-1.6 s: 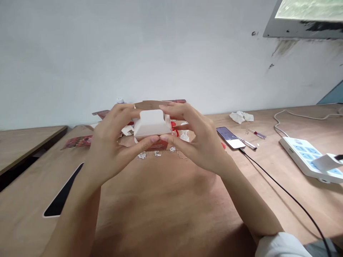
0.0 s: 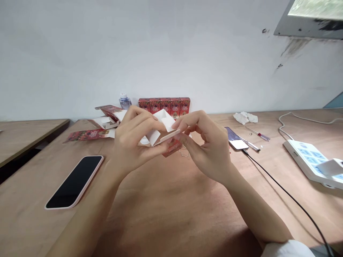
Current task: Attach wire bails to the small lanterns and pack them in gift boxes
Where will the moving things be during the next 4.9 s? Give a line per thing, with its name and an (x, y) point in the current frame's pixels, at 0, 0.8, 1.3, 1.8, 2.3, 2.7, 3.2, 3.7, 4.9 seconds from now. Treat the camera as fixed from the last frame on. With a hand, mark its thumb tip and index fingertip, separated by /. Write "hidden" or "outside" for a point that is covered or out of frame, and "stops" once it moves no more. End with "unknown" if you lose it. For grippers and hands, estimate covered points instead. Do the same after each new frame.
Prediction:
red and white cardboard gift box: (165, 132) (159, 121) (164, 124) (166, 127) (164, 127) (167, 130) (168, 132) (169, 130) (172, 138)
left hand: (172, 136)/(167, 133) (174, 137)/(172, 123) (174, 139)/(165, 116) (172, 136)/(173, 118) (169, 136)/(162, 107) (171, 139)/(171, 116) (175, 139)/(179, 121) (168, 136)/(178, 120) (184, 151)/(181, 123)
right hand: (180, 132)/(177, 136) (187, 126)/(187, 125) (176, 124)/(185, 131) (177, 130)/(193, 137) (176, 129)/(192, 135) (175, 129)/(187, 128) (175, 131)/(187, 129) (174, 124)/(187, 127) (176, 134)/(179, 126)

